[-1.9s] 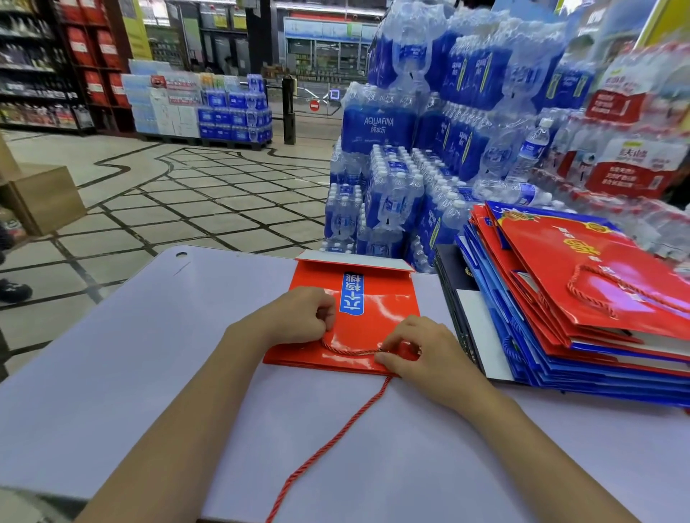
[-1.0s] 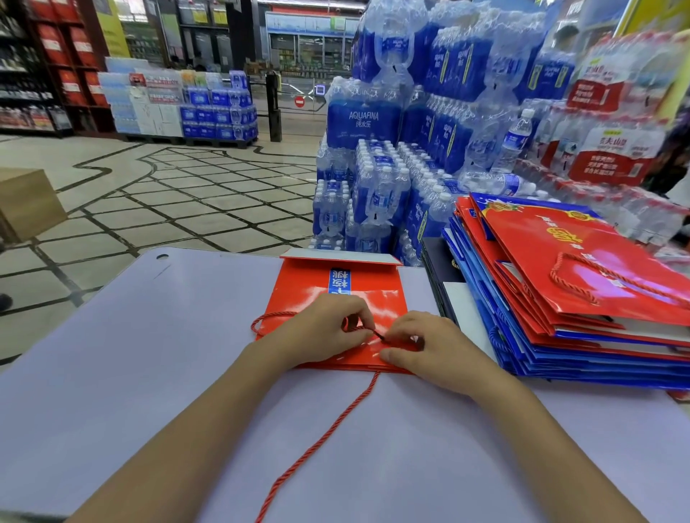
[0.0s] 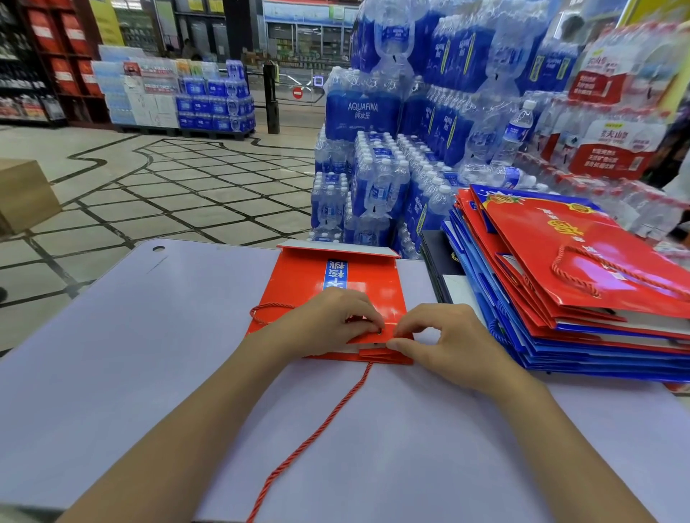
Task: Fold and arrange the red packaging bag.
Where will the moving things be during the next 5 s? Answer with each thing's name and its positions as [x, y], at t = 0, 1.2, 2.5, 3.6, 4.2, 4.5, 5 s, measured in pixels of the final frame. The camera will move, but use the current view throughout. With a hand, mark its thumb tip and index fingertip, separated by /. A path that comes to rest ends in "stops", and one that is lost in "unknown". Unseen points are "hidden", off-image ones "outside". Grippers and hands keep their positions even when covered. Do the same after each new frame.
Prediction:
red paper gift bag with blue label and rope handles: [332, 302] [336, 291] [336, 296] [342, 299] [329, 237] [327, 178] [344, 269]
left hand: [376, 321]/[385, 323] [371, 309]/[390, 295] [372, 323]/[379, 317] [326, 292]/[328, 287] [371, 235]/[366, 219] [324, 186]/[328, 195] [280, 267]/[273, 270]
right hand: [389, 342]/[393, 340] [395, 313]/[396, 333] [385, 335]/[404, 330] [384, 318]/[411, 304] [374, 279]/[354, 284] [364, 274]/[349, 301] [386, 291]/[398, 294]

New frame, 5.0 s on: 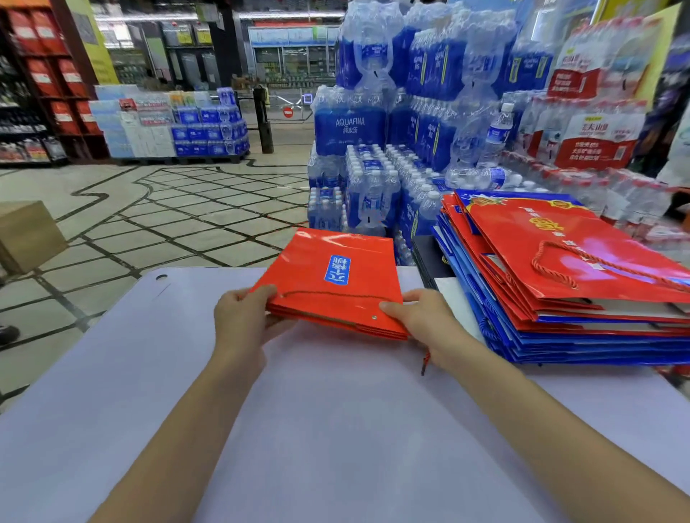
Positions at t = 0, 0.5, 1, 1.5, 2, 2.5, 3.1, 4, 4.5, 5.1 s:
red paper gift bag with blue label and rope handles: [336, 283] [335, 298] [335, 297] [334, 299] [331, 299] [327, 298] [327, 296] [327, 299] [328, 297] [328, 291]
left hand: [275, 286]/[270, 289] [292, 325]/[285, 304] [345, 314]/[342, 314] [309, 319]/[298, 318] [300, 318]/[291, 314] [367, 325]/[370, 318] [357, 326]/[363, 325] [370, 329]/[381, 330] [371, 328]/[374, 329] [352, 315]/[372, 303]
right hand: [378, 300]/[391, 302] [377, 318]/[388, 325] [386, 319]/[382, 317] [386, 317]/[378, 311] [386, 325]/[380, 325] [378, 319]/[372, 326] [376, 359]/[372, 335] [375, 347]/[381, 344] [377, 335]/[386, 342] [382, 310]/[397, 326]

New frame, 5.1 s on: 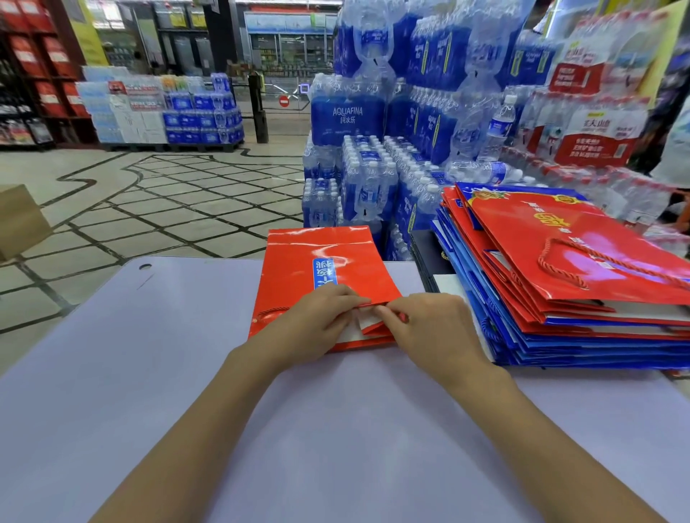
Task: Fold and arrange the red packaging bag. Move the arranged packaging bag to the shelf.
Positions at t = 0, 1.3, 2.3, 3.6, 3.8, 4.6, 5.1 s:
red paper gift bag with blue label and rope handles: [322, 285] [317, 286] [324, 303] [328, 304] [329, 302] [339, 176] [340, 125]
left hand: [347, 311]/[369, 298] [354, 305]/[362, 306] [313, 271]/[317, 269] [293, 297]/[252, 314] [301, 295]/[262, 312] [259, 208]/[264, 200] [289, 83]/[295, 87]
right hand: [380, 307]/[395, 324] [382, 307]/[380, 315] [358, 324]/[389, 336] [367, 306]/[393, 317] [369, 312]/[392, 322] [405, 159]/[417, 155] [413, 163]/[429, 164]

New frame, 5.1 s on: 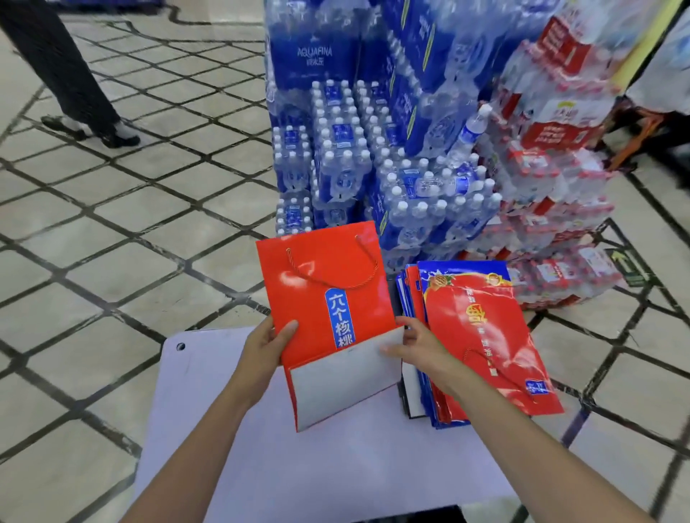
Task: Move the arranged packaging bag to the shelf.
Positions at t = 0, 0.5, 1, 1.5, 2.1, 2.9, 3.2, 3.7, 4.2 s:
red paper gift bag with blue label and rope handles: [332, 324] [452, 317] [488, 342] [481, 334] [472, 338] [476, 340] [467, 339] [459, 341] [457, 342]
stack of flat red and blue gift bags: [474, 341] [474, 341] [474, 341] [474, 341] [460, 346] [463, 348] [457, 348] [451, 351] [449, 353]
left hand: [296, 318]/[299, 306] [433, 333]/[407, 310] [468, 349]/[449, 332] [454, 337]/[422, 322] [451, 340]/[420, 328] [459, 343]/[433, 328] [452, 345]/[443, 318] [453, 337]/[433, 329] [452, 345]/[433, 326]
right hand: [381, 349]/[393, 323] [494, 332]/[494, 324] [526, 359]/[519, 339] [507, 342]/[504, 316] [497, 342]/[496, 314] [497, 342]/[506, 312] [476, 334]/[476, 311] [465, 338]/[470, 318] [462, 339]/[466, 322]

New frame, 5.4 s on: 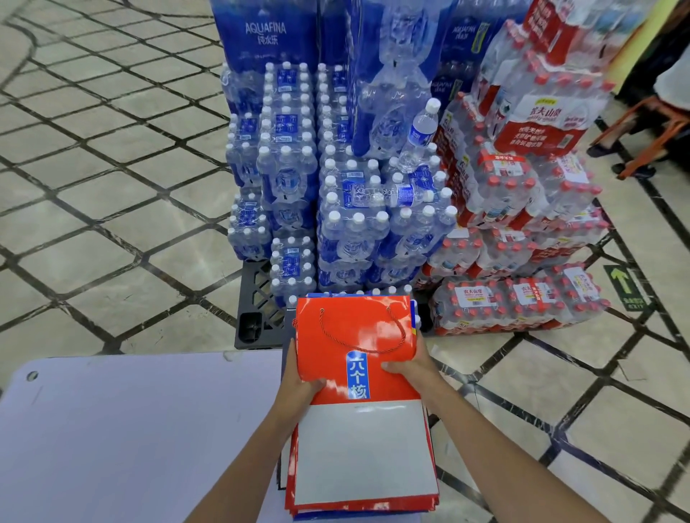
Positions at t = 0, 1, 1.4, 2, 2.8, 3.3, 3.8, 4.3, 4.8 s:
left hand: [337, 375]/[312, 339] [321, 364]/[292, 343] [346, 393]/[333, 356] [346, 401]/[333, 373] [347, 410]/[338, 377] [318, 390]/[284, 378] [317, 382]/[285, 405] [320, 387]/[296, 400] [323, 393]/[298, 404]
right hand: [380, 364]/[400, 327] [392, 367]/[408, 331] [388, 371]/[419, 336] [372, 395]/[402, 359] [382, 394]/[394, 367] [385, 390]/[409, 391] [384, 392]/[402, 395] [384, 389]/[403, 394] [390, 392]/[410, 402]

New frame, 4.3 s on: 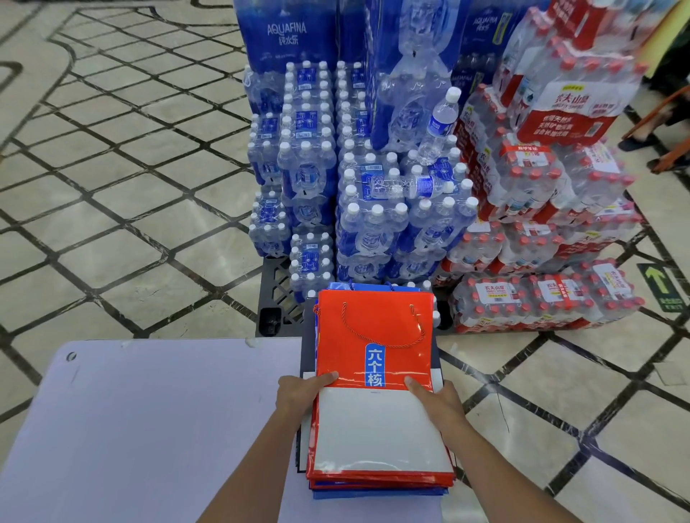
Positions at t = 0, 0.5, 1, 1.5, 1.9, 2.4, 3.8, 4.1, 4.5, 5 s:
red paper gift bag with blue label and rope handles: [377, 383] [379, 388] [324, 366] [119, 456] outside outside hidden hidden hidden hidden
stack of flat red and blue gift bags: [375, 395] [377, 401] [323, 386] [131, 475] outside outside hidden hidden hidden hidden
left hand: [340, 372]/[315, 385] [342, 376]/[317, 389] [274, 359]/[246, 376] [31, 508]/outside outside outside unknown
right hand: [403, 377]/[423, 383] [409, 377]/[430, 390] [356, 356]/[383, 367] [135, 425]/[197, 392] outside outside unknown

